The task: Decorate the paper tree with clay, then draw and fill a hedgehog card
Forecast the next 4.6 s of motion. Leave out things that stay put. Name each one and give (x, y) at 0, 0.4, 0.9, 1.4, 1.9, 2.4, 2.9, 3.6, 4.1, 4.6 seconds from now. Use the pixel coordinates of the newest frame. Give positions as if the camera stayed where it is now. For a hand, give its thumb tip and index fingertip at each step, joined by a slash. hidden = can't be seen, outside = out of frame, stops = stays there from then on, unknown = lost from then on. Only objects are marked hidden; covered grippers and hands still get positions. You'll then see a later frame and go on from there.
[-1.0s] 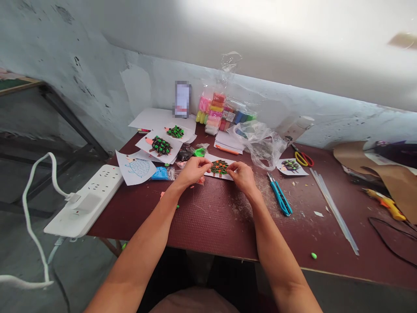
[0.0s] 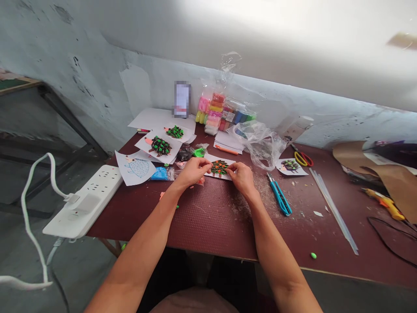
small bag of orange clay: (200, 182) (200, 182) (200, 182) (200, 182) (203, 169) (207, 170) (208, 170) (206, 169) stops
left hand: (211, 166)/(214, 168) (211, 166)/(214, 168) (212, 166)/(214, 169) (211, 166)/(213, 168) (208, 161)/(211, 156) (210, 166)/(213, 158) (209, 167)/(214, 158) (207, 167)/(211, 155) (207, 167)/(213, 156) (210, 167)/(214, 153)
right hand: (228, 170)/(226, 170) (229, 170)/(228, 170) (228, 170)/(226, 171) (230, 170)/(227, 170) (224, 162)/(223, 169) (212, 168)/(208, 168) (209, 171)/(206, 171) (204, 173)/(201, 172) (207, 172)/(204, 171) (207, 170)/(205, 171)

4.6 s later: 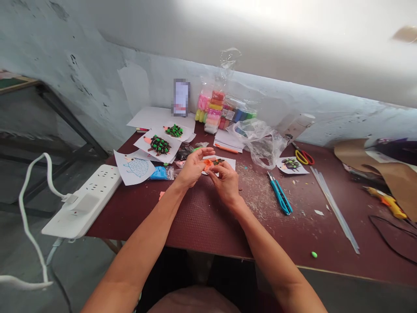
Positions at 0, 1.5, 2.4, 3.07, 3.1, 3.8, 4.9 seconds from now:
small bag of orange clay: (207, 165) (200, 173) (203, 181) (197, 173) stops
left hand: (210, 166)/(213, 152) (203, 164)/(209, 156) (222, 161)/(218, 169) (207, 155)/(210, 152) (206, 155)/(210, 152) (205, 151)/(204, 151) (206, 154)/(208, 152)
right hand: (207, 169)/(205, 170) (235, 157)/(236, 160) (216, 166)/(215, 168) (239, 162)/(235, 163) (239, 162)/(235, 163) (231, 159)/(231, 162) (230, 159)/(228, 162)

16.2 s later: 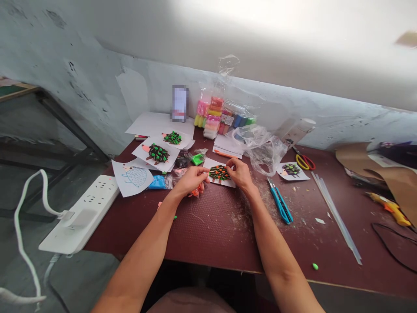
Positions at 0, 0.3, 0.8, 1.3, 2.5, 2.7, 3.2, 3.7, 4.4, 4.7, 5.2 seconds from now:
small bag of orange clay: (197, 190) (197, 190) (197, 190) (197, 190) (197, 191) (197, 191) (197, 191) (197, 191) (199, 188) (204, 182) (204, 186)
left hand: (208, 175)/(210, 170) (207, 176)/(211, 170) (208, 176)/(211, 171) (207, 176)/(212, 172) (207, 177)/(212, 173) (207, 177)/(213, 172) (208, 178)/(214, 173) (207, 178)/(214, 173) (207, 174)/(214, 173) (212, 167)/(217, 163) (222, 168)/(213, 174)
right hand: (228, 168)/(226, 167) (227, 167)/(225, 167) (228, 167)/(226, 167) (227, 167)/(225, 167) (227, 166)/(225, 166) (228, 167)/(226, 166) (229, 168)/(226, 167) (229, 166)/(224, 165) (231, 165)/(226, 165) (226, 164)/(221, 164) (218, 168)/(215, 168)

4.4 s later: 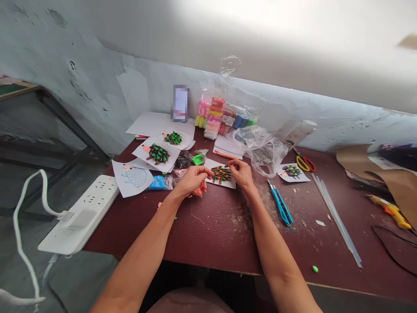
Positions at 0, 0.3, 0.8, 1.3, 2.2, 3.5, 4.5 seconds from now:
left hand: (207, 175)/(215, 174) (212, 168)/(217, 164) (222, 169)/(214, 175) (223, 170)/(213, 176) (219, 167)/(212, 171) (207, 175)/(210, 172) (207, 177)/(211, 174)
right hand: (232, 166)/(226, 166) (226, 165)/(222, 165) (218, 169)/(216, 169) (221, 171)/(215, 172) (218, 168)/(216, 161) (228, 166)/(225, 167) (225, 167)/(223, 170)

